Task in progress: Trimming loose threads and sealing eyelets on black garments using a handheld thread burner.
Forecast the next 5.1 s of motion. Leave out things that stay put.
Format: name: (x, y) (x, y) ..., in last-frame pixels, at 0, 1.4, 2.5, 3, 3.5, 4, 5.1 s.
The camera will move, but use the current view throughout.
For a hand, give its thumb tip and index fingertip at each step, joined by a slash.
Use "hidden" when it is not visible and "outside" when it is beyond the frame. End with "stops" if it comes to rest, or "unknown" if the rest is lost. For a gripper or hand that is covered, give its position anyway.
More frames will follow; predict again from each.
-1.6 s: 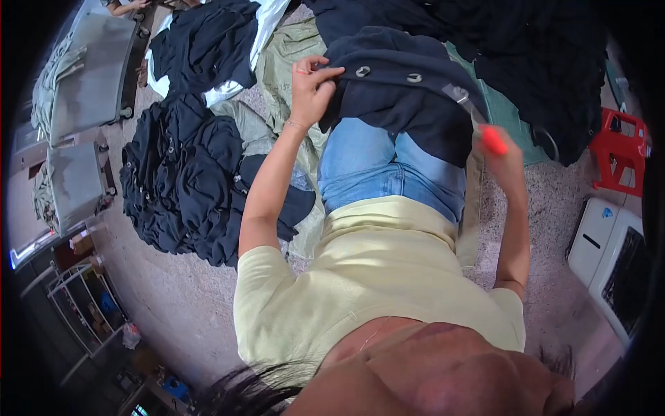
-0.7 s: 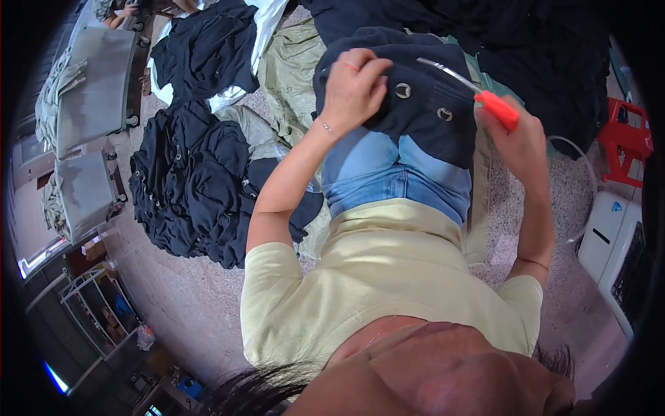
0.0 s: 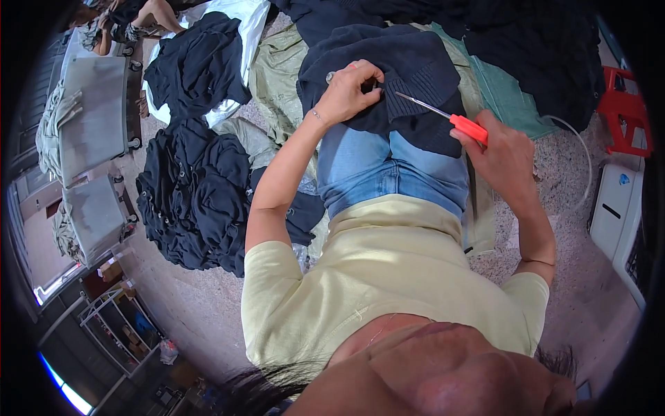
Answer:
red-handled thread burner: (457, 122) (528, 121) (468, 49) (476, 75) (481, 50) outside hidden
black buttoned cardigan: hidden hidden outside outside outside outside (416, 20)
left hand: (379, 92)/(380, 77) (367, 102)/(386, 49) outside outside outside outside outside
right hand: (455, 133)/(481, 132) (518, 126)/(524, 120) (461, 53)/(468, 49) (468, 80)/(474, 73) (472, 52)/(479, 47) (401, 3)/outside unknown

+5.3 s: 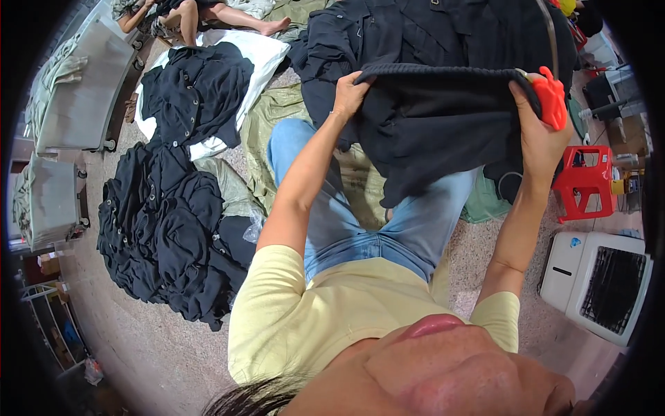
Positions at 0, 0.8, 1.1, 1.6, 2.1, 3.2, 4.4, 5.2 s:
red-handled thread burner: (551, 87) (397, 55) outside (576, 130) (462, 206) (353, 208) (378, 209) (423, 231)
black buttoned cardigan: (436, 123) (369, 118) (305, 62) (401, 123) (377, 162) (365, 156) (358, 162) (372, 168)
left hand: (373, 79)/(372, 78) (325, 81)/(333, 66) (225, 30)/(221, 17) (319, 117)/(329, 95) (303, 199)/(311, 210) (271, 180)/(263, 155) (268, 182)/(272, 162) (344, 209)/(355, 204)
right hand: (510, 83)/(524, 73) (417, 71)/(410, 49) outside (551, 123)/(557, 103) (453, 222)/(459, 201) (353, 218)/(366, 211) (376, 223)/(392, 216) (420, 242)/(429, 234)

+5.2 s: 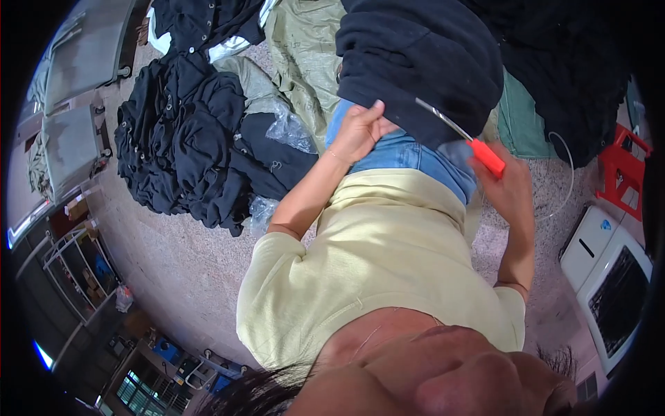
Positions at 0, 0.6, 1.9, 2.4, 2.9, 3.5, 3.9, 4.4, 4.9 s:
red-handled thread burner: (476, 147) (499, 134) outside outside hidden (488, 136) (468, 131) (410, 116) (475, 138)
black buttoned cardigan: (421, 64) (390, 51) outside outside outside (419, 56) (413, 52) stops
left hand: (383, 103)/(398, 100) (242, 73)/(252, 66) unknown
right hand: (470, 159)/(482, 153) (486, 143)/(494, 134) outside outside unknown

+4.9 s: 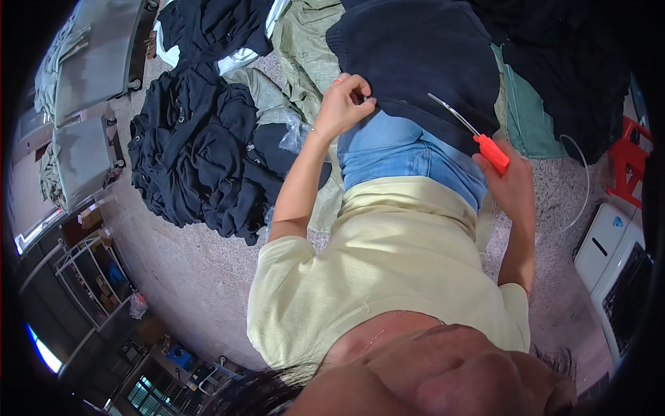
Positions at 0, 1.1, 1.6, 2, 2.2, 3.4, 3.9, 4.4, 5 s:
red-handled thread burner: (483, 142) (472, 164) (502, 177) (484, 173) (505, 170) (524, 216) (515, 224) (538, 195) (533, 135)
black buttoned cardigan: (418, 62) (420, 75) (418, 73) (418, 76) (424, 76) (431, 84) (434, 81) (447, 84) outside
left hand: (376, 100)/(367, 95) (389, 119)/(391, 108) (422, 137)/(431, 128) (411, 134)/(417, 122) (428, 141)/(437, 133) (466, 183)/(472, 176) (462, 190)/(469, 178) (420, 72)/(438, 7) unknown
right hand: (476, 155)/(487, 147) (469, 177)/(480, 170) (495, 189)/(501, 181) (482, 189)/(490, 180) (495, 182)/(501, 175) (515, 230)/(517, 220) (508, 239)/(512, 232) (528, 202)/(530, 192) (523, 142)/(526, 135)

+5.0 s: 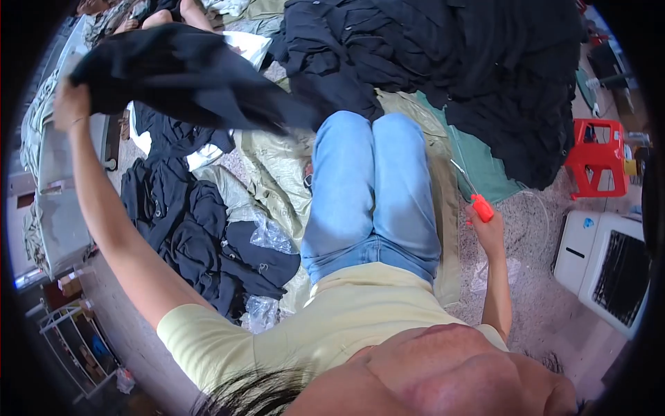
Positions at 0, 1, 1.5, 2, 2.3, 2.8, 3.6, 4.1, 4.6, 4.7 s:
red-handled thread burner: (477, 200) (475, 177) (503, 149) (586, 29) outside (344, 4) (516, 173) (531, 203) (453, 220) (424, 230)
black buttoned cardigan: (332, 68) (334, 57) (423, 81) (382, 109) (392, 111) (335, 141) (220, 77) (387, 171) (368, 183) (368, 176)
left hand: (87, 80)/(80, 77) (318, 34)/(306, 29) outside (378, 141)/(341, 108) (293, 82)/(287, 62) (329, 70)/(326, 41) (70, 50)/(66, 48) (371, 245)/(371, 240) (299, 192)/(317, 197) (303, 183)/(317, 182)
right hand: (468, 209)/(471, 201) (462, 179)/(467, 173) (446, 59)/(481, 21) outside outside (337, 72)/(322, 6) unknown

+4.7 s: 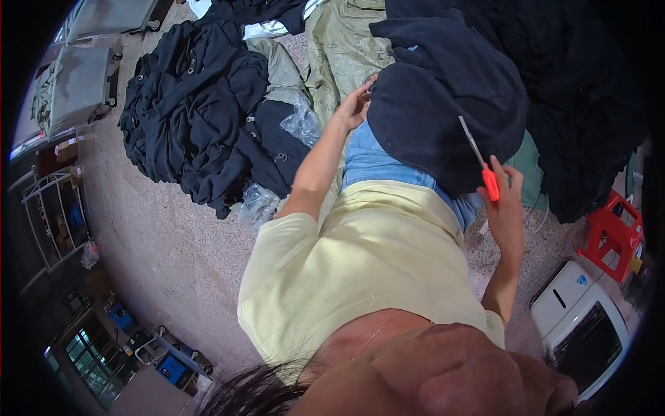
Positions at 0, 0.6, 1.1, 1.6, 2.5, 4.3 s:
red-handled thread burner: (487, 174) (414, 122) (430, 152) (457, 173) (467, 177) (597, 245)
black buttoned cardigan: (447, 102) (449, 95) (444, 100) (456, 99) (468, 101) (560, 121)
left hand: (368, 84)/(380, 91) (364, 77)/(360, 57) (350, 76)/(363, 73) (373, 93)/(390, 96) (392, 99)/(395, 88) unknown
right hand: (486, 185)/(498, 158) (414, 137)/(431, 138) (432, 165)/(447, 166) (458, 186)/(471, 183) (466, 190)/(482, 191) (596, 233)/(600, 233)

